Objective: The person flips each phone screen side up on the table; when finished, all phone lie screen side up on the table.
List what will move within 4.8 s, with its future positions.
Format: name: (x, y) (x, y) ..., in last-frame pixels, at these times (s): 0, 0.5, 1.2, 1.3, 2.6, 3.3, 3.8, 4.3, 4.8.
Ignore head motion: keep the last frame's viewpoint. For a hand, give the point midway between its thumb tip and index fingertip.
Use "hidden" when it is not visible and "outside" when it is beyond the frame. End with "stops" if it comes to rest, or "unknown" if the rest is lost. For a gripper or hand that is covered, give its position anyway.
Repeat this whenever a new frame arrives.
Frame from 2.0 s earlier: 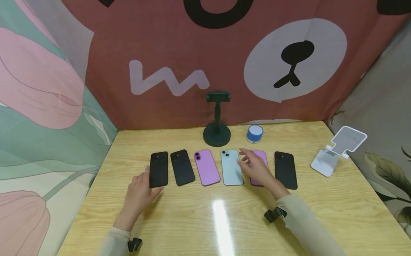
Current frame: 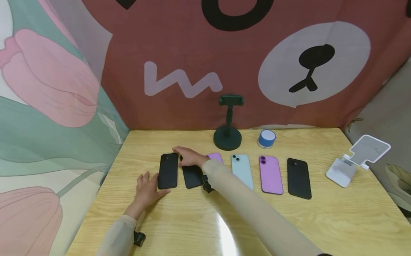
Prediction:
black phone: (168, 171) (168, 171) (167, 169) (167, 169) (167, 167) (165, 165) (164, 164) (165, 163) (170, 161)
left hand: (164, 182) (164, 181) (164, 181) (164, 181) (162, 177) (163, 174) (165, 170) (167, 169) (169, 168)
right hand: (176, 157) (176, 158) (173, 155) (173, 153) (175, 151) (174, 150) (173, 144) (173, 140) (175, 140)

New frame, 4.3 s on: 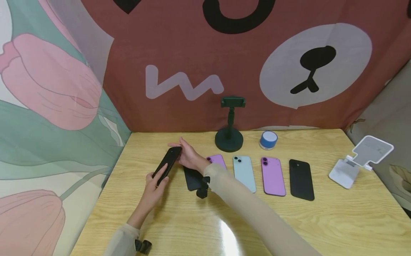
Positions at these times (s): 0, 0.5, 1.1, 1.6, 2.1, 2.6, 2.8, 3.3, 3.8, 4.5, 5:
left hand: (169, 171) (172, 170) (171, 169) (162, 166) (155, 168) (155, 169) (156, 170) (159, 173) stops

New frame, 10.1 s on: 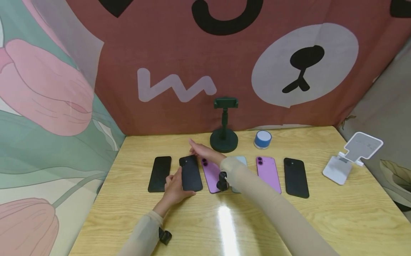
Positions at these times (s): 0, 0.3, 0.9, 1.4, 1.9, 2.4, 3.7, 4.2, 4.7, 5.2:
black phone: (191, 174) (191, 173) (190, 170) (189, 169) (189, 168) (188, 167) (188, 166) (190, 166) (191, 162) (189, 159)
left hand: (189, 180) (190, 179) (190, 177) (187, 176) (187, 175) (186, 176) (188, 173) (193, 172) (195, 170) (188, 167)
right hand: (190, 147) (190, 146) (191, 146) (192, 145) (196, 143) (195, 146) (195, 150) (195, 143) (197, 143) (200, 142)

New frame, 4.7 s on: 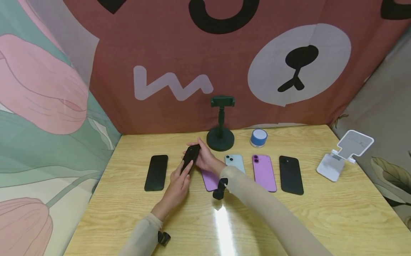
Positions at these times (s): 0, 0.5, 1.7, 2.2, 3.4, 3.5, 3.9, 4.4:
black phone: (188, 161) (186, 158) (185, 164) (184, 168) (182, 169) stops
left hand: (192, 168) (185, 166) (178, 168) (181, 173) (180, 175) stops

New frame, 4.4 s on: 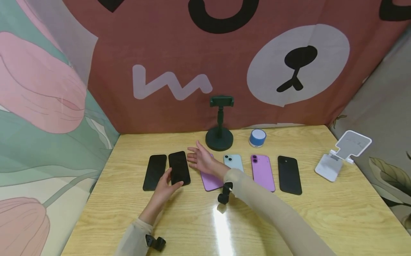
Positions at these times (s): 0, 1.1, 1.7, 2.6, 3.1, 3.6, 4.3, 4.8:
pink phone: (210, 177) (210, 177) (210, 171) (211, 173) (211, 173) (209, 171) (208, 169) (209, 163)
left hand: (178, 175) (205, 171) (210, 177) (213, 182) (213, 182) (211, 180) (209, 179) (208, 172)
right hand: (194, 145) (214, 138) (215, 140) (212, 144) (212, 142) (210, 146) (212, 145) (216, 141)

